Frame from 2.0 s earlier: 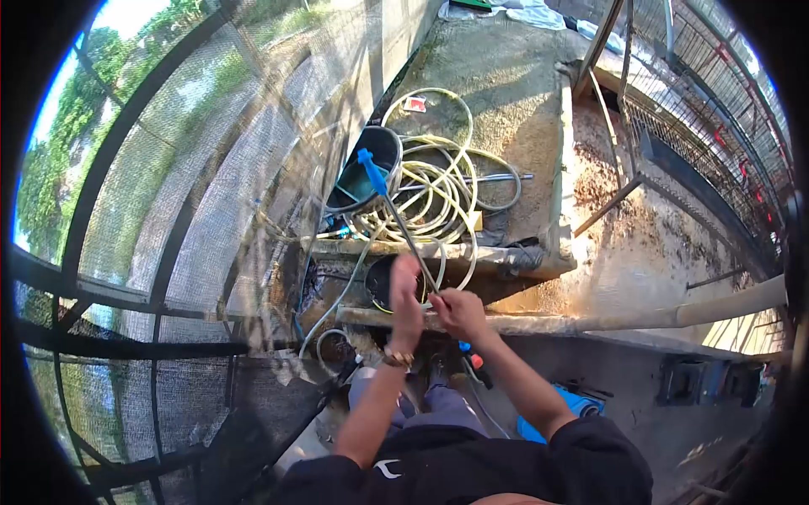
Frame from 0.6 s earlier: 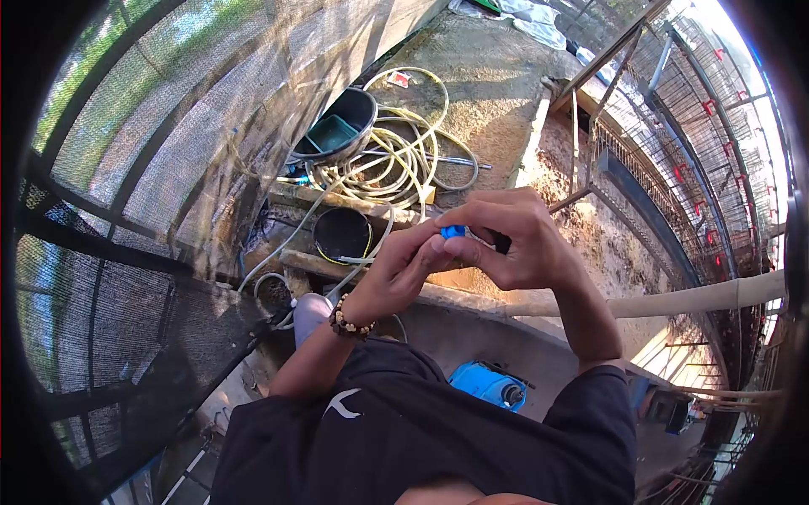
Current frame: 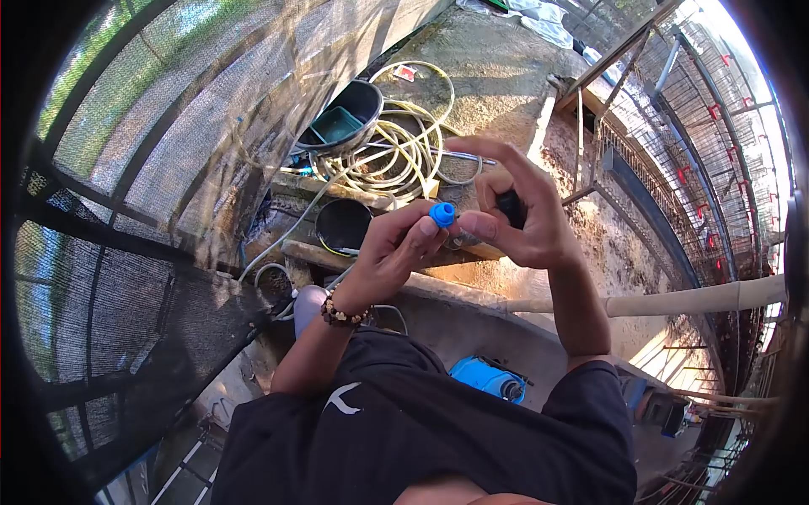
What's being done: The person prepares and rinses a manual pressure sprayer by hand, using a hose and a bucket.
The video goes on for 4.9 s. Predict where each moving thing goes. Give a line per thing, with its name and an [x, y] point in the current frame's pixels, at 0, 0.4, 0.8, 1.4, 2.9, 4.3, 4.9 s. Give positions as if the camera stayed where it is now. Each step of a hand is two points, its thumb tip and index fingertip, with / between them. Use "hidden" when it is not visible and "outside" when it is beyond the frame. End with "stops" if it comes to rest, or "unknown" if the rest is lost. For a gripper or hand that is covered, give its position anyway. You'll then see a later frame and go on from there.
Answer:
metal spray wand with blue tip and black handle: [441, 217] [433, 203] [337, 231] [340, 238] [354, 256] [333, 234] [302, 223]
black spray nozzle: [511, 206] [489, 182] hidden hidden hidden hidden hidden
left hand: [433, 218]/[451, 228] [426, 205]/[443, 206] [313, 110]/[327, 110] [308, 172]/[311, 174] [368, 268]/[374, 271] [275, 215]/[281, 223] [285, 174]/[327, 165]
right hand: [468, 212]/[456, 182] [456, 149]/[458, 172] [349, 298]/[352, 291] [371, 296]/[378, 303] [366, 280]/[371, 290] [392, 319]/[400, 313] [415, 283]/[415, 283]

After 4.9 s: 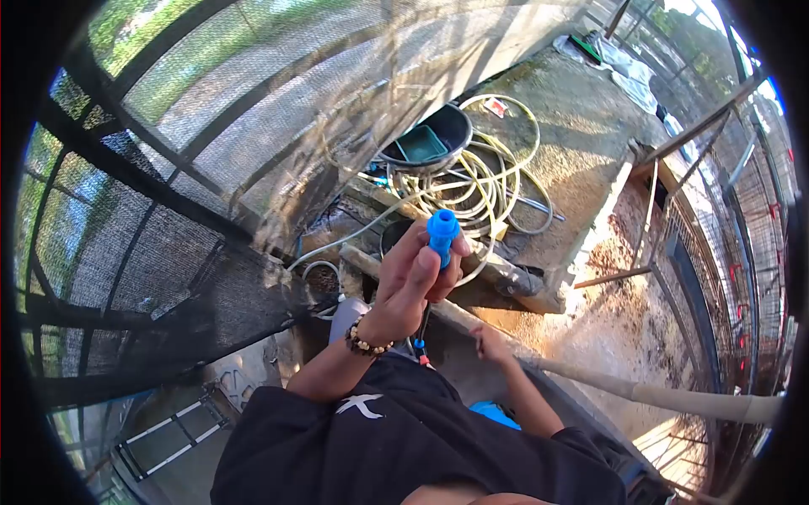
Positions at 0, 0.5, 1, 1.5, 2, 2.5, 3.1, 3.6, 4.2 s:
metal spray wand with blue tip and black handle: [427, 303] [466, 314] [487, 335] [504, 341] [521, 344] [528, 343] [537, 349] [541, 360] [548, 371]
black spray nozzle: hidden [553, 295] [540, 324] [554, 344] [560, 345] [572, 348] [587, 354] [591, 362] [599, 369]
left hand: [424, 254]/[459, 246] [452, 324]/[482, 310] [477, 350]/[496, 335] [508, 352]/[519, 340] [529, 352]/[536, 341] [535, 353]/[542, 347] [546, 363]/[551, 354] [551, 372]/[556, 364] [560, 379]/[564, 376]
right hand: [472, 333]/[470, 331] [534, 301]/[565, 245] [540, 344]/[544, 290] [551, 355]/[549, 336] [553, 344]/[603, 324] [583, 339]/[586, 292] [608, 359]/[619, 339] [601, 370]/[634, 354] [605, 373]/[627, 352]

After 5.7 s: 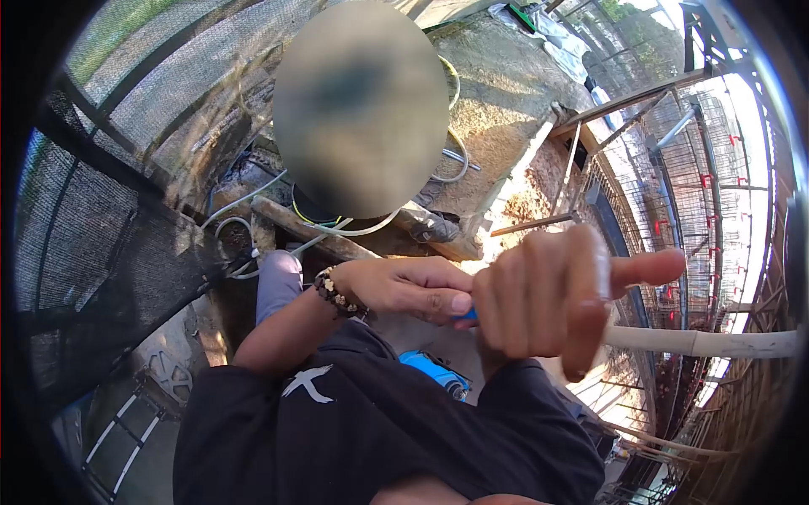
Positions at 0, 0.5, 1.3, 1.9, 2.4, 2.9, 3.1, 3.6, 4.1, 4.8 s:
metal spray wand with blue tip and black handle: [468, 314] [484, 244] [501, 229] [527, 179] [533, 187] [503, 170] [516, 169] [514, 184] [517, 151] [511, 125]
black spray nozzle: hidden [503, 243] [532, 198] [550, 169] [587, 157] [563, 142] [575, 140] [582, 125] [590, 107] [576, 72]
left hand: [471, 301]/[464, 328] [478, 249]/[472, 265] [493, 231]/[504, 255] [525, 186]/[524, 207] [534, 191]/[536, 209] [521, 177]/[513, 171] [525, 186]/[510, 181] [529, 182]/[510, 209] [535, 167]/[524, 165] [527, 139]/[497, 147]
right hand: [688, 257]/[573, 381] [606, 161]/[558, 186] [680, 172]/[614, 217] [620, 94]/[594, 116] [627, 111]/[588, 129] [610, 106]/[584, 104] [600, 93]/[586, 127] [673, 102]/[616, 158] [662, 75]/[607, 111] [634, 29]/[586, 58]

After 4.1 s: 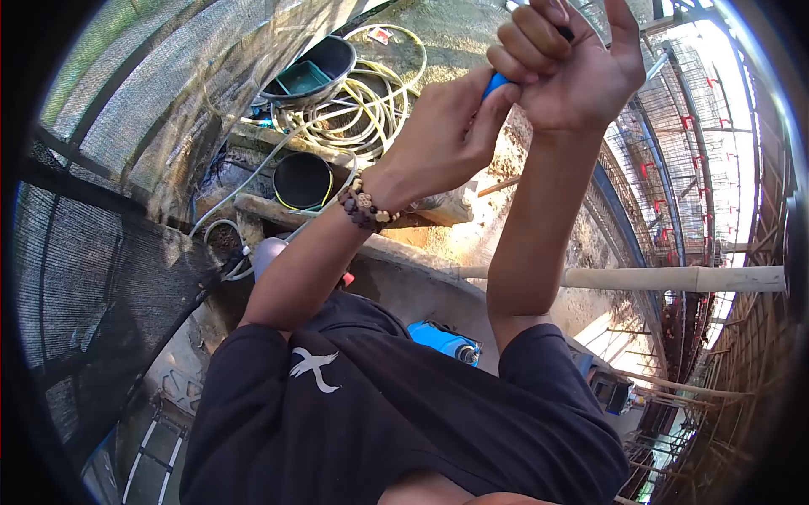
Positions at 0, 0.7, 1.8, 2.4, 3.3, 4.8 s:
metal spray wand with blue tip and black handle: [494, 86] [484, 62] [472, 41] [367, 199] [345, 208] [221, 362]
black spray nozzle: [560, 33] [541, 3] hidden hidden hidden hidden
left hand: [515, 97]/[503, 99] [502, 72]/[473, 86] [475, 58]/[453, 60] [486, 68]/[461, 85] [458, 85]/[440, 113] [80, 280]/[88, 267]
right hand: outside/[577, 32] outside outside outside outside [339, 216]/[345, 208]

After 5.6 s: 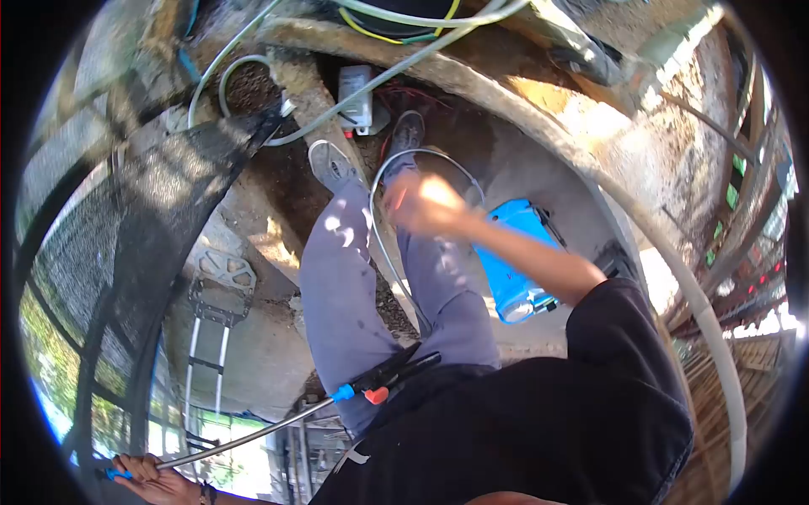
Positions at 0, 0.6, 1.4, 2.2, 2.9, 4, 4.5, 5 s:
metal spray wand with blue tip and black handle: [288, 422] outside outside outside [598, 421] [447, 274] stops
black spray nozzle: [101, 475] hidden hidden hidden [550, 426] [411, 252] stops
right hand: [402, 201]/[398, 196] outside unknown

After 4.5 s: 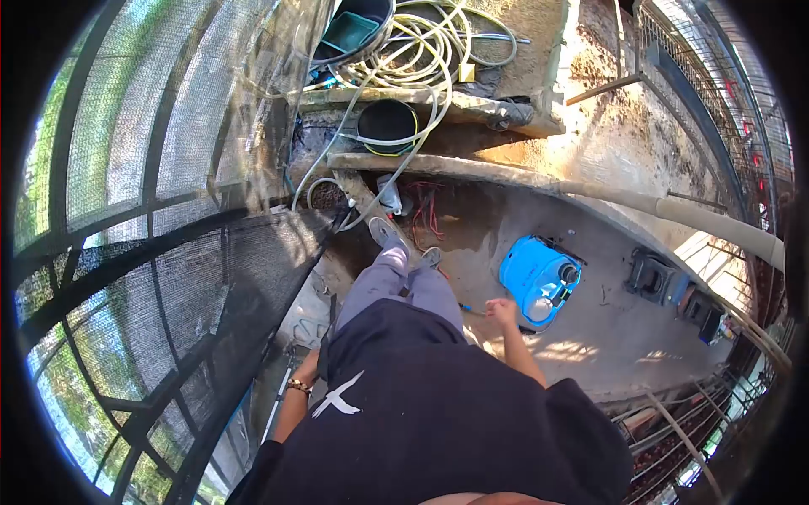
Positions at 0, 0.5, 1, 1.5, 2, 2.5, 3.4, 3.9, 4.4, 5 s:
black bucket with yellow handle: [387, 128] [387, 128] [387, 128] [385, 126] [382, 125] [377, 124] [369, 120] [364, 125] [359, 131] [385, 111]
translucent water hose: [391, 141] [391, 141] [391, 141] [388, 142] [394, 143] [390, 141] [381, 141] [380, 150] [378, 159] [392, 146]
left hand: [331, 349]/[338, 354] [334, 327]/[334, 330] [380, 287]/[378, 290] [376, 144]/[368, 131] [380, 150]/[373, 138] [374, 146]/[362, 138] [363, 145]/[357, 140] unknown
right hand: [493, 305]/[487, 301] [509, 228]/[507, 238] [438, 130]/[440, 131] [400, 119]/[416, 116] [407, 121]/[414, 119] [400, 119]/[406, 117] [368, 116]/[373, 115] unknown

